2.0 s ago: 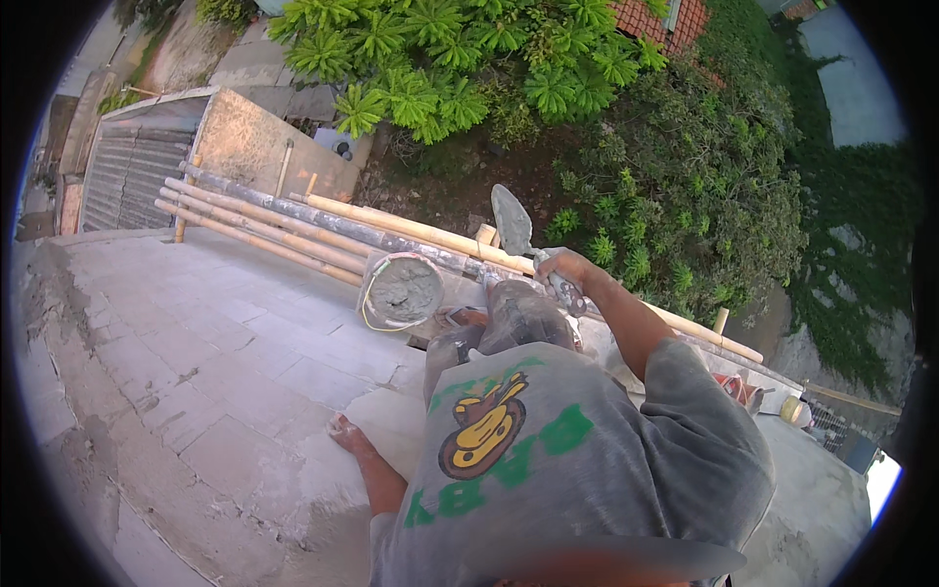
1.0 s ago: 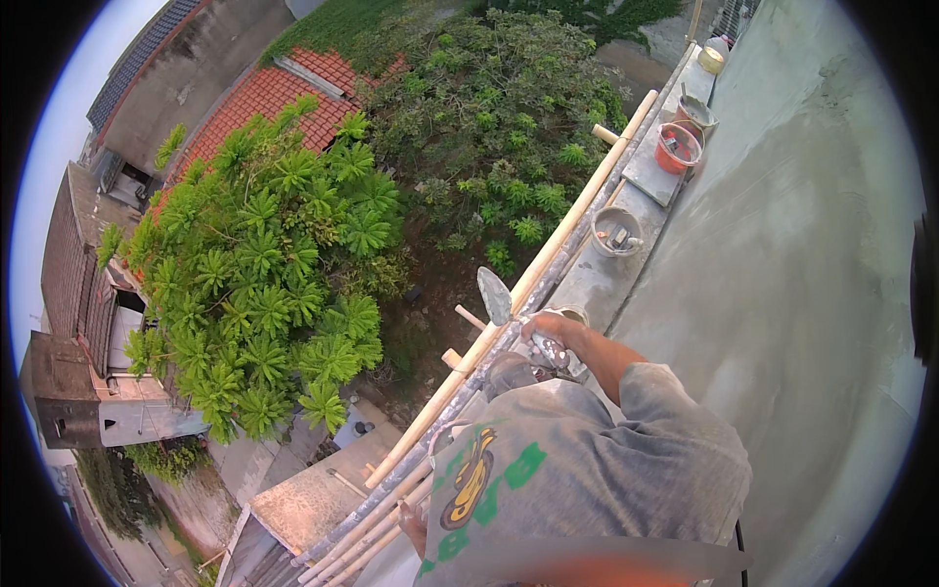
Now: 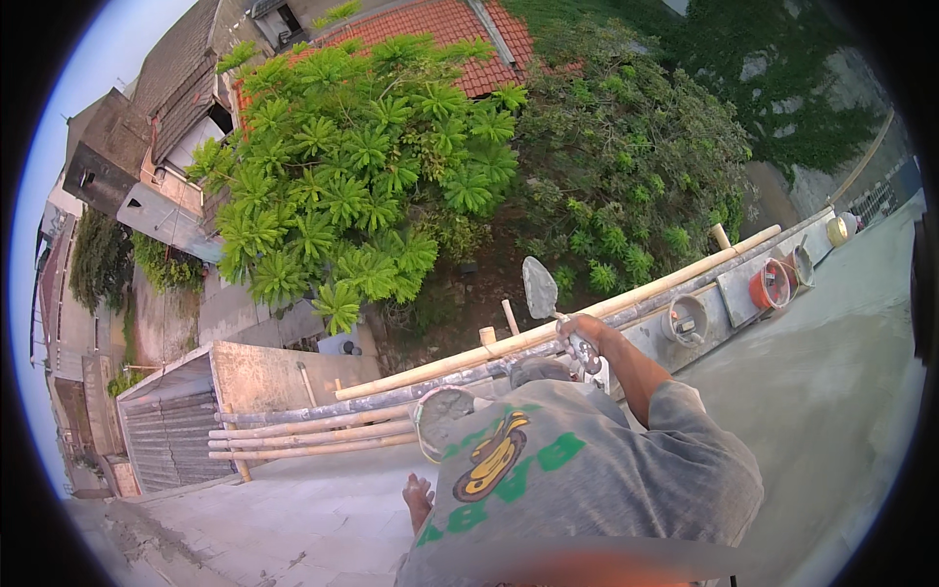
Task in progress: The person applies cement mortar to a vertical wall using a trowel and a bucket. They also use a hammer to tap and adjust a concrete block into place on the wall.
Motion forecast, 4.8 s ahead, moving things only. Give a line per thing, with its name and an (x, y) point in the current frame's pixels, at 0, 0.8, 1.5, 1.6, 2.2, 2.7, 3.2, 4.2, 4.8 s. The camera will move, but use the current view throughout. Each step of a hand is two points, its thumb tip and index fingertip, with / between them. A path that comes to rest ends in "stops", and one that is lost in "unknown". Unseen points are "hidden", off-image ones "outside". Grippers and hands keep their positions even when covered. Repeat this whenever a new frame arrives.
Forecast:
metal mortar trowel: (544, 296) (532, 296) (507, 294) (501, 299) (471, 315) (440, 342) (457, 360) (497, 391) (501, 406)
left hand: (410, 473)/(416, 476) (418, 470)/(418, 473) (427, 471)/(433, 474) (431, 471)/(438, 473) (442, 470)/(456, 472) (465, 470)/(476, 473) (465, 474)/(473, 477) (440, 460)/(444, 463) (439, 459)/(445, 461)
right hand: (559, 334)/(563, 337) (552, 334)/(554, 336) (536, 327)/(539, 327) (532, 329)/(536, 330) (511, 332)/(511, 330) (481, 346)/(481, 344) (494, 361)/(489, 357) (515, 382)/(511, 373) (511, 387)/(512, 377)

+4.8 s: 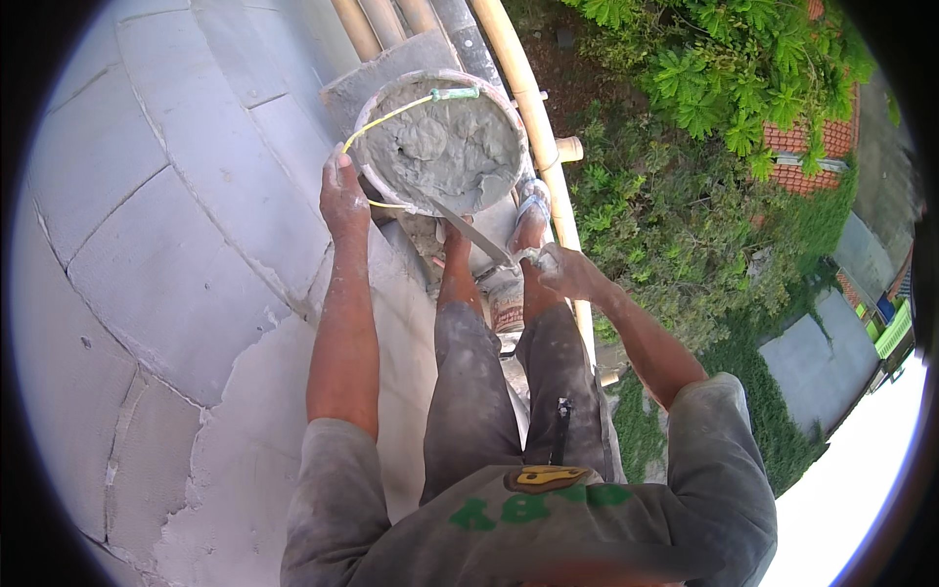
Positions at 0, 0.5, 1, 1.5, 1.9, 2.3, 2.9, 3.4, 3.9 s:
metal mortar trowel: (487, 242) (516, 186) (507, 196) (506, 193) hidden hidden hidden hidden hidden
left hand: (346, 154)/(341, 149) (334, 142)/(329, 143) (365, 215)/(339, 215) (331, 228)/(319, 223) (305, 198)/(296, 191) (288, 101)/(282, 87) (525, 63)/(479, 32) (608, 122)/(556, 85) (707, 344)/(693, 293)
right hand: (534, 275)/(544, 260) (550, 230)/(555, 224) (525, 254)/(550, 235) (524, 257)/(553, 237) (614, 418)/(616, 416) (471, 477)/(468, 470) (458, 472)/(455, 464) (483, 447)/(475, 440) (510, 434)/(501, 429)

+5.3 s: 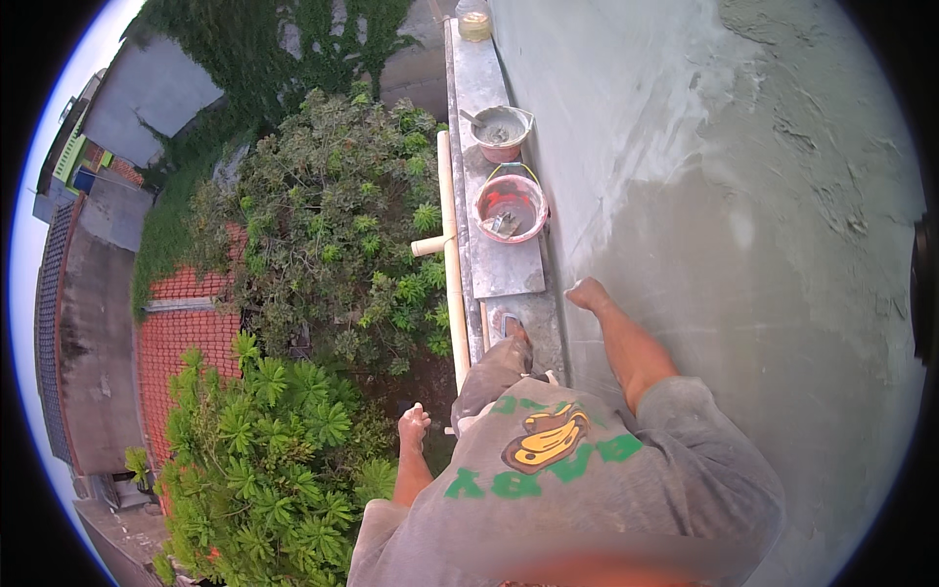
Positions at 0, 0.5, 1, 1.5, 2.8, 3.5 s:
left hand: (417, 402)/(420, 407) (375, 320)/(377, 327) (412, 374)/(418, 380) (370, 222)/(374, 238) (404, 94)/(404, 106) (402, 55)/(402, 66)
right hand: (565, 293)/(575, 292) (577, 263)/(579, 261) (541, 184)/(545, 183) (510, 117)/(518, 120) (495, 28)/(500, 35) (508, 22)/(514, 25)

